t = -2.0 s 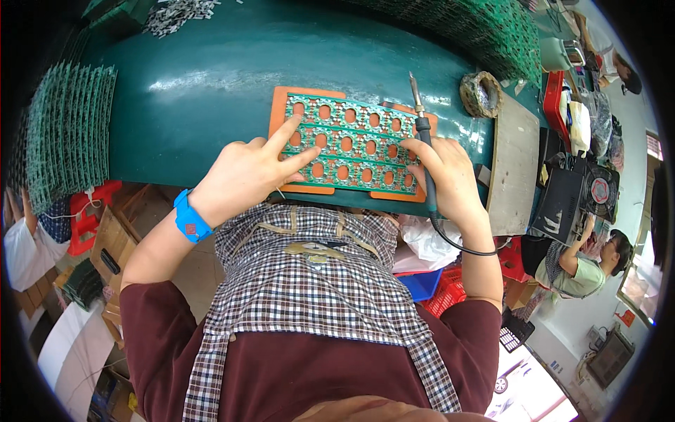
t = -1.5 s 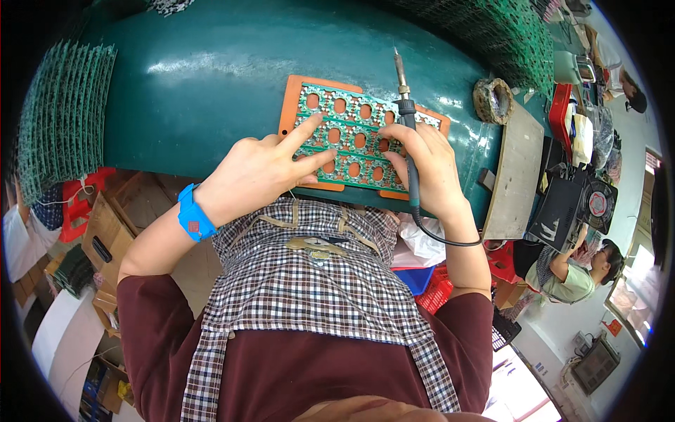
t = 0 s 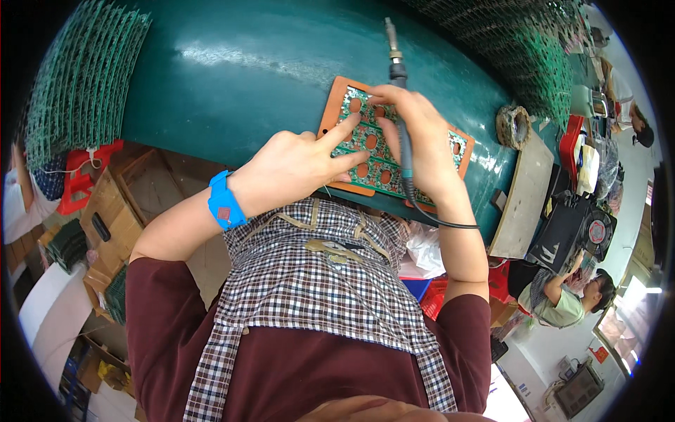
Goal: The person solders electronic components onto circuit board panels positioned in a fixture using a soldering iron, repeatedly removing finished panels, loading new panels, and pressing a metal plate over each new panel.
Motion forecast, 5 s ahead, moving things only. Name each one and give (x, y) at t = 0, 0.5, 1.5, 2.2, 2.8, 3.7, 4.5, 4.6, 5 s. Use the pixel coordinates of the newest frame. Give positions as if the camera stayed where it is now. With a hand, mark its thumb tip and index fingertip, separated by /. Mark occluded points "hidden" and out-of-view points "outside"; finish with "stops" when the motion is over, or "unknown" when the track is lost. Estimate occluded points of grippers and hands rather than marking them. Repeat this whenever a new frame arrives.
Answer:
soldering iron: (399, 82) (472, 138) (440, 157) (484, 160) (506, 248) hidden (513, 171) (503, 188) (497, 181)
gray metal plate: (524, 196) (524, 196) (524, 196) (524, 196) (524, 196) (411, 155) (368, 153) (371, 154) (385, 147)
thin solder wire: (328, 192) (333, 191) (351, 192) (351, 191) hidden hidden hidden hidden hidden
left hand: (336, 173)/(359, 153) (345, 176)/(368, 154) (360, 178)/(381, 158) (362, 178)/(381, 158) (358, 167)/(378, 143) (306, 109)/(330, 94) (270, 125)/(286, 117) (274, 125)/(287, 120) (291, 118)/(298, 104)
right hand: (390, 120)/(380, 92) (453, 171)/(457, 145) (422, 193)/(421, 173) (456, 184)/(464, 168) (501, 221)/(510, 222) (493, 226)/(500, 234) (493, 153)/(506, 156) (479, 178)/(490, 182) (468, 181)/(484, 178)

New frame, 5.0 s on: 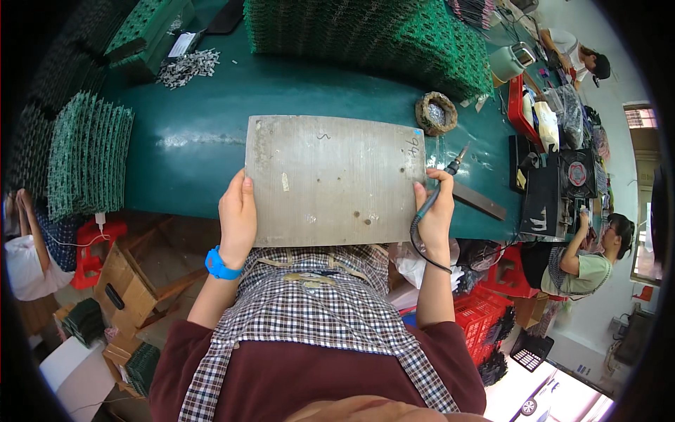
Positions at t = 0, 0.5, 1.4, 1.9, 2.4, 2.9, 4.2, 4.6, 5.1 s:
soldering iron: (447, 174) (445, 188) (507, 258) (418, 204) (402, 198) (417, 221) (406, 222) (409, 220) (440, 160)
gray metal plate: (335, 181) (346, 186) (482, 173) stops
left hand: (246, 175)/(252, 164) (261, 174)/(257, 154) outside (356, 165)/(358, 158) (352, 172)/(357, 163) (351, 190)/(359, 177) (353, 192)/(363, 177) (354, 194)/(364, 178) (351, 199)/(360, 186)
right hand: (421, 185)/(434, 176) (431, 200)/(438, 198) (499, 254)/(504, 246) (423, 202)/(425, 193) (403, 196)/(407, 190) (422, 221)/(420, 212) (405, 221)/(407, 209) (410, 221)/(412, 210) (426, 170)/(437, 152)

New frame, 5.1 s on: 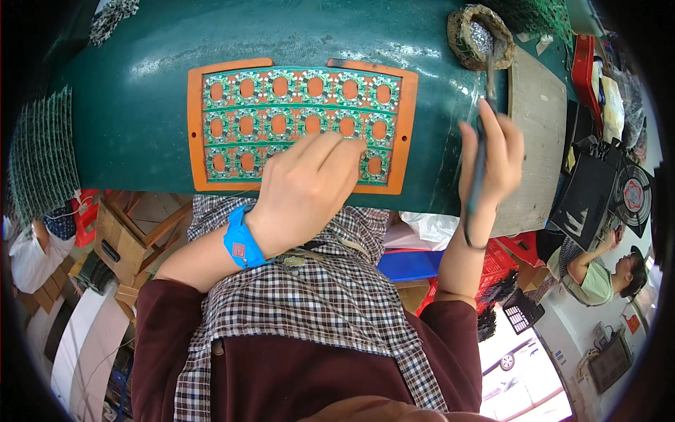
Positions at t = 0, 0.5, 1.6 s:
soldering iron: (486, 118) (421, 219) (410, 221)
left hand: (348, 157)/(362, 141) (354, 178)/(368, 157) (340, 178)/(350, 160)
right hand: (463, 125)/(485, 107) (424, 220)/(429, 208) (412, 220)/(417, 209)

